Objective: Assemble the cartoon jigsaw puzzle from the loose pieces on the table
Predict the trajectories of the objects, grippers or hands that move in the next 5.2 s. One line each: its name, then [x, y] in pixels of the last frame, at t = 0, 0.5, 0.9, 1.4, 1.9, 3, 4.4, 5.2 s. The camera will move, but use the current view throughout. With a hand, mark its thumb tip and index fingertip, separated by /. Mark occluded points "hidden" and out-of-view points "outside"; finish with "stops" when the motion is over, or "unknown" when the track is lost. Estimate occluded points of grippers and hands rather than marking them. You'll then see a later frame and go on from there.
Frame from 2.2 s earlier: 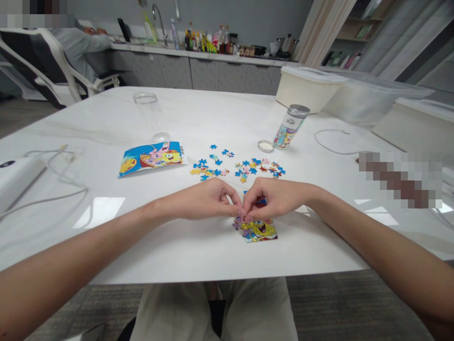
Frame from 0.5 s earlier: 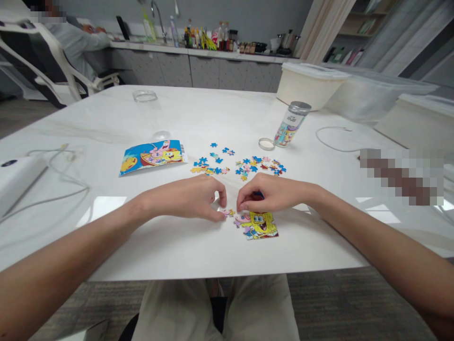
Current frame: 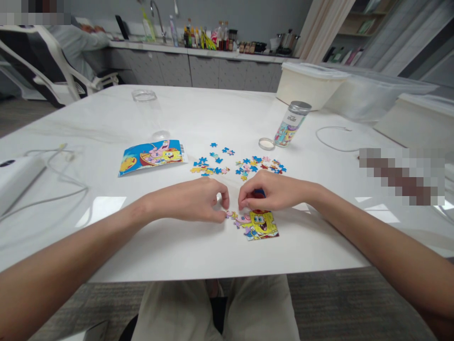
pink and yellow jigsaw piece: [232, 215] [231, 217] [229, 216] [226, 209] [225, 210] [231, 204] [240, 202] hidden
left hand: [225, 216]/[226, 210] [224, 218]/[225, 213] [223, 220]/[221, 217] [220, 212]/[221, 208] [218, 213]/[221, 209] [230, 205]/[224, 209] [236, 206]/[233, 212] [209, 177]/[198, 187]
right hand: [244, 207]/[243, 213] [243, 208]/[241, 214] [241, 209]/[240, 214] [232, 215]/[233, 211] [237, 212]/[234, 214] [235, 204]/[236, 204] [245, 198]/[244, 203] [261, 148]/[259, 152]

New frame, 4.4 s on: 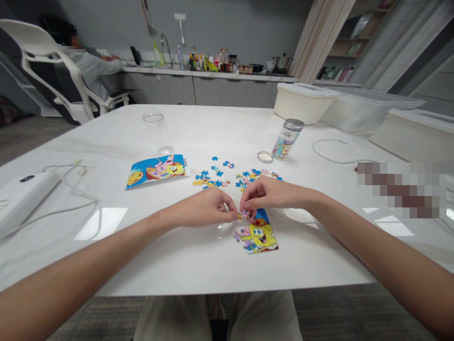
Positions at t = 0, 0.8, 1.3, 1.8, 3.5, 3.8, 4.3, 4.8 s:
pink and yellow jigsaw piece: [240, 215] hidden hidden [197, 195] [201, 195] stops
left hand: [236, 219]/[234, 225] [210, 191]/[201, 199] unknown
right hand: [245, 211]/[244, 216] [259, 162]/[258, 166] [270, 153]/[265, 161] [276, 154]/[270, 165] [267, 170]/[263, 174] [277, 169]/[272, 173] [274, 175]/[271, 174] [272, 177]/[271, 177]

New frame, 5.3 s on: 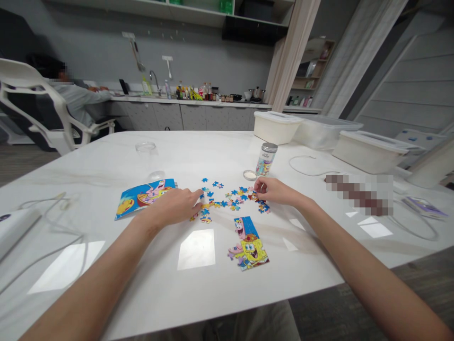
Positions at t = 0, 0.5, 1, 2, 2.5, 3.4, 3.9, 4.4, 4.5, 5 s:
blue multicolored jigsaw piece: [254, 192] [242, 189] [233, 195] [233, 203] [233, 205] stops
left hand: [200, 203]/[198, 197] [209, 199]/[209, 192] [230, 208]/[227, 199] [230, 209]/[228, 200] [232, 211]/[222, 208] [229, 208]/[228, 206] [231, 210]/[228, 203] stops
right hand: [258, 196]/[255, 192] [245, 194]/[242, 193] [236, 204]/[234, 198] [234, 206]/[231, 201] [235, 212]/[230, 203] [234, 214]/[238, 207] stops

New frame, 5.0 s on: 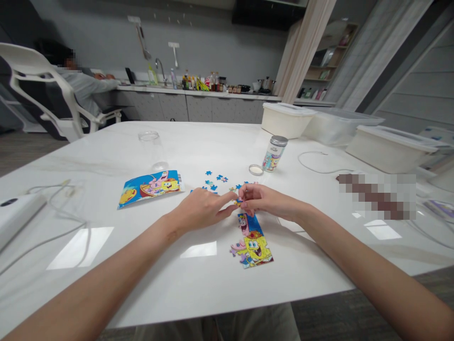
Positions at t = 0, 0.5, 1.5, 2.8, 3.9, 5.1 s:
blue multicolored jigsaw piece: [239, 201] [238, 201] [238, 200] [239, 202] [239, 203] [247, 183]
left hand: [235, 205]/[231, 201] [232, 205]/[230, 202] [234, 206]/[234, 198] [237, 207]/[232, 199] [237, 208]/[231, 199] [234, 219]/[232, 224]
right hand: [238, 207]/[241, 201] [237, 209]/[241, 203] [237, 206]/[243, 203] [238, 201]/[241, 204] [238, 208]/[241, 205] [245, 186]/[249, 185]

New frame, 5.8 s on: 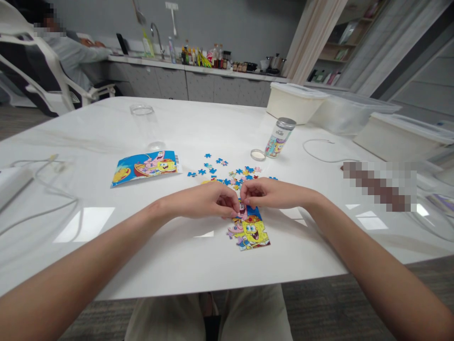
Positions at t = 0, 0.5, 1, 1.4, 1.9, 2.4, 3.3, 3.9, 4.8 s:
blue multicolored jigsaw piece: [240, 197] [240, 195] [238, 187] [261, 153] [266, 164] hidden hidden hidden hidden
left hand: [237, 215]/[239, 219] [239, 201]/[237, 204] [238, 184]/[232, 184] [228, 174]/[215, 185] [184, 163]/[180, 173] [185, 165]/[180, 175] [195, 169]/[188, 181] [215, 190]/[203, 201] [217, 193]/[202, 203]
right hand: [246, 205]/[244, 207] [241, 194]/[241, 200] [238, 198]/[240, 189] [259, 156]/[261, 157] [269, 165]/[266, 165] [258, 179]/[255, 176] [259, 181]/[252, 177] [263, 180]/[262, 182] [251, 180]/[244, 184]

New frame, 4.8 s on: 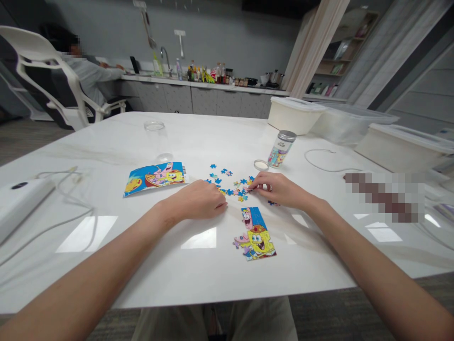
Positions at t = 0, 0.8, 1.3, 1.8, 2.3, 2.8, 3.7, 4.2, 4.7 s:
left hand: [223, 203]/[208, 212] [223, 204]/[208, 212] [223, 203]/[207, 210] [199, 182]/[189, 193] [193, 179]/[182, 185] [196, 185]/[202, 184] [199, 186]/[200, 183] [197, 188]/[205, 193] unknown
right hand: [256, 190]/[248, 193] [260, 187]/[252, 185] [262, 186]/[255, 189] [266, 191]/[261, 193] [267, 185]/[260, 188] [284, 182]/[267, 184] [287, 185]/[269, 192] [292, 188]/[274, 197] [288, 185]/[272, 193]

